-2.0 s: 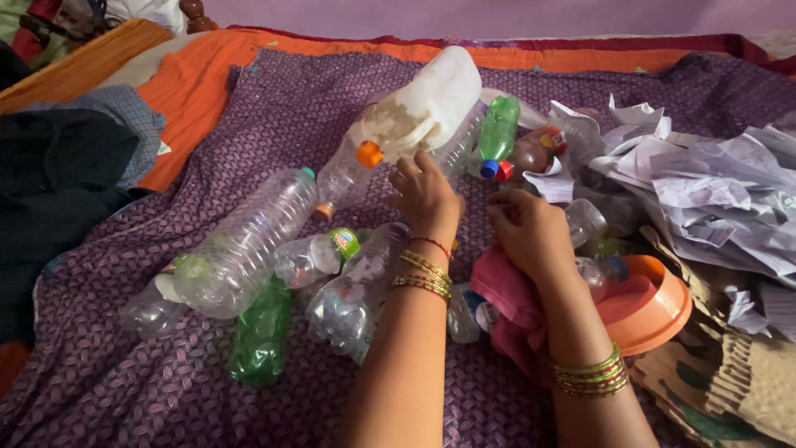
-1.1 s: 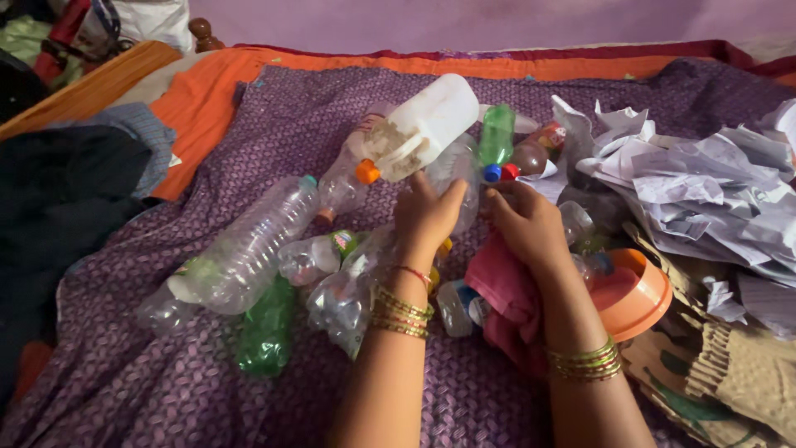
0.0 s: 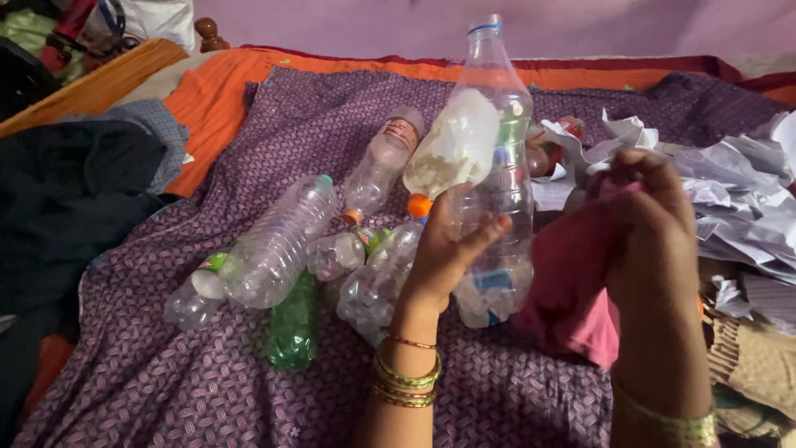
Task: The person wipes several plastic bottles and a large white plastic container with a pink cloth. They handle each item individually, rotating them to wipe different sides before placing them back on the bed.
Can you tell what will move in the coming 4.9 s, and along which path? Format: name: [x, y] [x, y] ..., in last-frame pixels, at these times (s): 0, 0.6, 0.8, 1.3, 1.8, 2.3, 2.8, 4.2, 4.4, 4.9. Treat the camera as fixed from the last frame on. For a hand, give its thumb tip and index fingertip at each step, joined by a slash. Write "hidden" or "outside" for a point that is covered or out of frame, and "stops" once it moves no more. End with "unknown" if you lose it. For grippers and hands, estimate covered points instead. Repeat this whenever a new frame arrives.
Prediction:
large clear bottle with blue neck ring: [494, 174] [493, 151] [502, 150] [521, 168] [512, 165] [510, 173] [532, 172] [696, 233] stops
pink cloth: [578, 274] [500, 250] [516, 253] [546, 323] [520, 274] [541, 334] [537, 335] [557, 371] [563, 345] [567, 336]
clear bottle with brown label and cap: [382, 164] [382, 164] [382, 164] [382, 164] [382, 164] [382, 164] [382, 164] [382, 164] [382, 164] [406, 144]
left hand: [503, 228]/[478, 186] [491, 214]/[479, 176] [500, 225]/[486, 175] [506, 230]/[515, 178] [501, 232]/[491, 189] [485, 227]/[499, 185] [531, 227]/[487, 179] [501, 211]/[456, 184] [501, 188]/[456, 157] [400, 185]/[370, 161]
right hand: [610, 198]/[615, 160] [506, 274]/[512, 221] [521, 262]/[542, 206] [567, 247]/[585, 189] [526, 257]/[546, 201] [563, 245]/[554, 202] [539, 241]/[570, 195] [504, 314]/[484, 303] [533, 257]/[514, 245] [546, 244]/[534, 228]

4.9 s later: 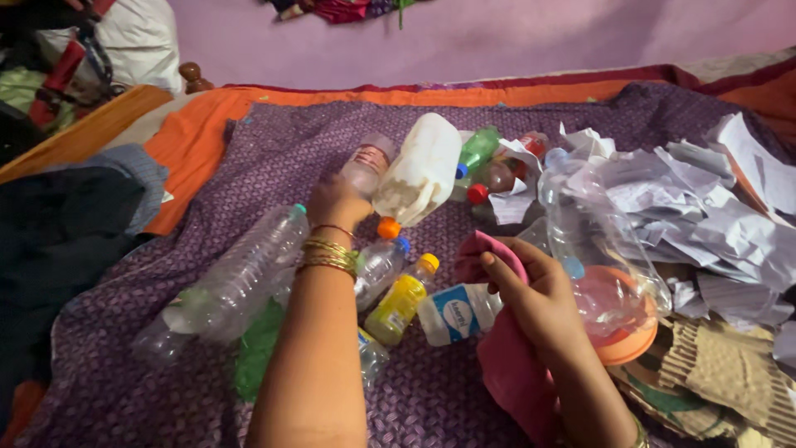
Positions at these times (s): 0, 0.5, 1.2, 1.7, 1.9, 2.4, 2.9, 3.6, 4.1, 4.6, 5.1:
pink cloth: [512, 348] [516, 346] [512, 349] [505, 357] [500, 370] [520, 345] [480, 285] [495, 326] [469, 305] [505, 338] [503, 349]
clear bottle with brown label and cap: [364, 171] [361, 177] [365, 162] [409, 207] [450, 294] [518, 246] [440, 198] [455, 208] [434, 199] [449, 203] [476, 194]
left hand: [366, 209]/[337, 187] [342, 218]/[310, 181] [357, 56]/[332, 62] [341, 51]/[357, 43] [434, 153]/[422, 135] [486, 298]/[477, 235] [454, 247]/[440, 205] [454, 258]/[461, 216] [457, 253]/[436, 203] [451, 267]/[455, 212] [455, 241]/[449, 221]
right hand: [486, 260]/[478, 246] [493, 257]/[484, 246] [492, 256]/[483, 242] [479, 274]/[476, 236] [460, 296]/[466, 239] [551, 236]/[540, 218] [499, 262]/[503, 208] [510, 253]/[511, 202] [463, 275]/[483, 217] [516, 261]/[510, 220] [479, 265]/[529, 210]

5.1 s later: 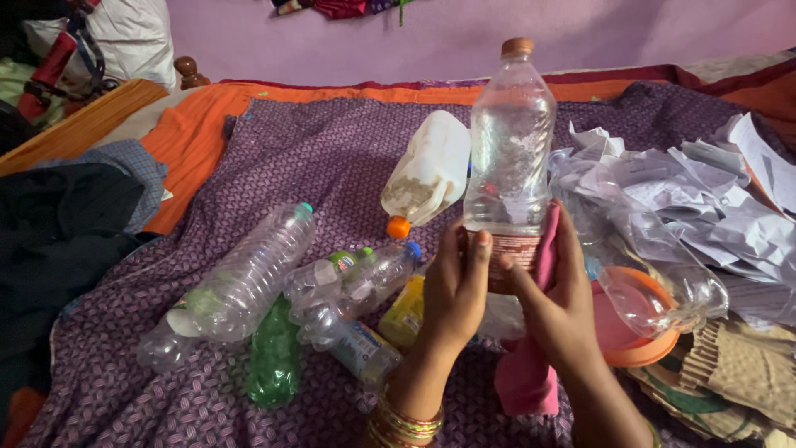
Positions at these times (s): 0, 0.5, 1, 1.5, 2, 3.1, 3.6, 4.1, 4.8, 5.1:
pink cloth: [532, 348] [492, 263] [530, 349] [500, 330] [533, 343] [528, 327] [519, 341] [499, 352] [551, 331] [527, 342]
clear bottle with brown label and cap: [510, 187] [487, 189] [501, 187] [471, 180] [493, 186] [486, 206] [481, 209] [467, 210] [505, 234] [502, 230]
left hand: [483, 237]/[471, 217] [480, 238]/[474, 215] [488, 243]/[488, 215] [482, 234]/[467, 202] [473, 234]/[490, 207] [479, 250]/[491, 224] [487, 246]/[487, 214] [491, 246]/[465, 197] [506, 259]/[512, 233] [509, 258]/[487, 227]
right hand: [506, 262]/[556, 205] [486, 284]/[504, 224] [559, 248]/[538, 211] [502, 275]/[515, 214] [556, 249]/[536, 214] [545, 258]/[536, 204] [535, 260]/[533, 208] [504, 271]/[520, 212] [573, 239]/[557, 200] [545, 251]/[551, 204]

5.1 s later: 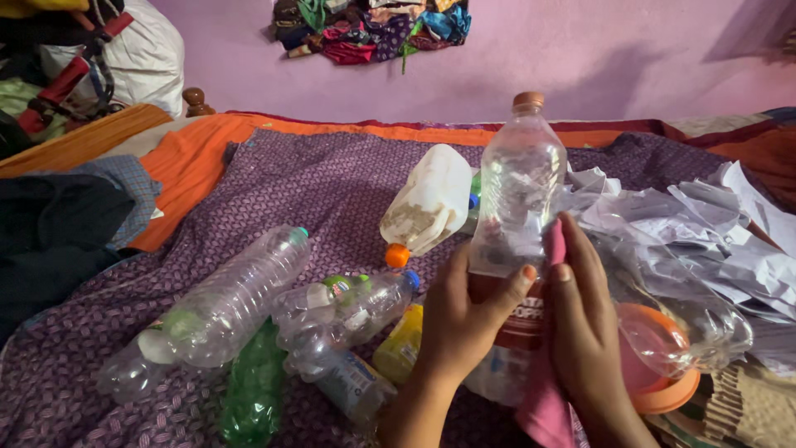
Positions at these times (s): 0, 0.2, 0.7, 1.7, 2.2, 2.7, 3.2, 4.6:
pink cloth: [545, 373] [528, 380] [514, 379] [541, 360] [519, 379] [539, 382] [527, 382] [553, 368]
clear bottle with brown label and cap: [516, 246] [503, 236] [478, 226] [489, 245] [498, 224] [504, 243] [493, 247] [494, 266]
left hand: [527, 275]/[498, 244] [526, 273]/[493, 226] [497, 254]/[485, 226] [485, 254]/[497, 233] [514, 259]/[491, 221] [510, 262]/[505, 222] [501, 260]/[500, 229] [463, 243]/[502, 236]
right hand: [564, 271]/[568, 222] [544, 277]/[558, 221] [512, 292]/[527, 226] [542, 281]/[543, 224] [502, 296]/[553, 217] [560, 278]/[556, 220] [530, 293]/[540, 229] [557, 281]/[546, 226]

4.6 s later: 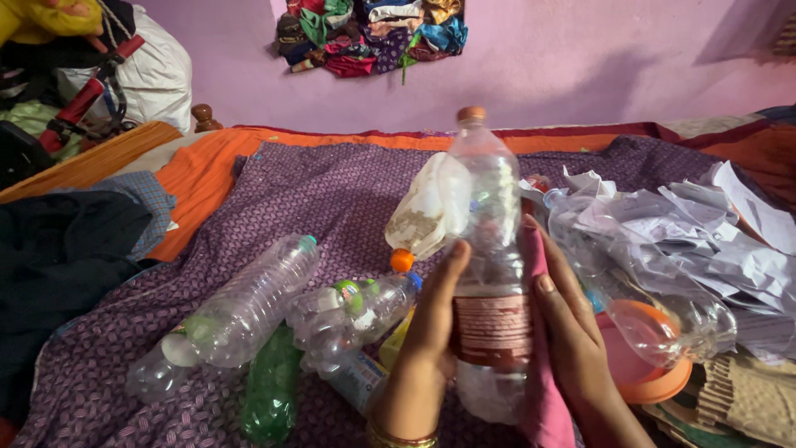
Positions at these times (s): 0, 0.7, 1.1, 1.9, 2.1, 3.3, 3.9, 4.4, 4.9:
pink cloth: [544, 361] [585, 320] [558, 303] [506, 366] [512, 372] [665, 341] [628, 362] [576, 366] [573, 388]
clear bottle with brown label and cap: [488, 268] [461, 272] [453, 270] [382, 231] [385, 232] [594, 277] [590, 284] [609, 274] [589, 232]
left hand: [459, 246]/[495, 239] [415, 253]/[468, 244] [416, 253]/[443, 241] [413, 245]/[376, 227] [409, 247]/[376, 229] [562, 310]/[550, 245] [551, 312]/[552, 249] [557, 320]/[547, 247] [578, 345]/[530, 241]
right hand: [545, 280]/[535, 230] [611, 347]/[616, 279] [596, 321]/[573, 269] [480, 330]/[476, 312] [497, 305]/[494, 293] [705, 252]/[685, 241] [715, 262]/[703, 243] [629, 276]/[600, 263] [605, 298]/[589, 300]

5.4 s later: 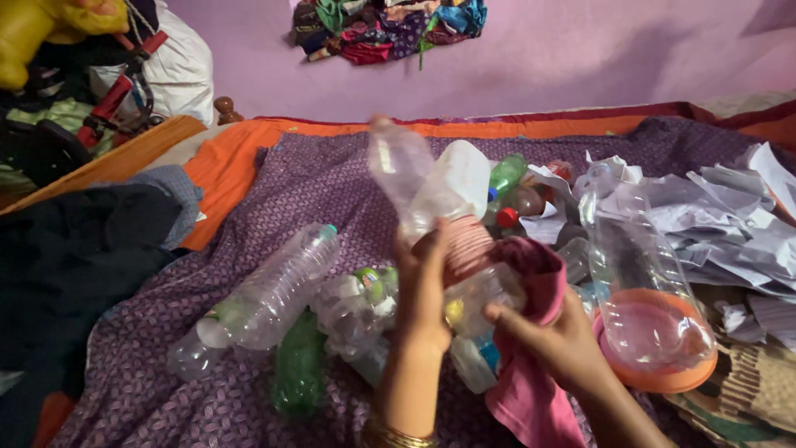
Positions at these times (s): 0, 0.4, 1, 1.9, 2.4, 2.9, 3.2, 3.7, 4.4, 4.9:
pink cloth: [529, 361] [498, 359] [410, 371] [426, 379] [458, 382] [563, 376] [575, 373] [599, 352] [673, 339] [618, 339]
clear bottle with brown label and cap: [442, 230] [430, 238] [345, 264] [332, 253] stops
clear bottle with blue label and cap: [483, 355] [483, 355] [483, 355] [483, 355] [532, 321] [587, 269] [595, 259] [607, 245] [600, 267] [600, 267]
small clear bottle without label: [572, 261] [572, 261] [572, 261] [572, 261] [572, 261] [533, 266] [539, 266] [561, 242] [549, 260] [608, 236]
left hand: [446, 224]/[413, 211] [451, 292]/[398, 206] [329, 274]/[311, 238] [359, 263]/[327, 223] [490, 316]/[473, 278] [521, 332]/[515, 291] [534, 304]/[511, 267] [555, 254]/[523, 227] [528, 263]/[507, 244] [539, 246]/[539, 234]
right hand: [496, 312]/[506, 261] [474, 311]/[477, 312] [386, 389]/[381, 289] [419, 400]/[398, 336] [461, 390]/[464, 340] [555, 334]/[547, 299] [552, 322]/[547, 292] [587, 297]/[603, 248] [685, 276]/[698, 242] [634, 261]/[648, 222]

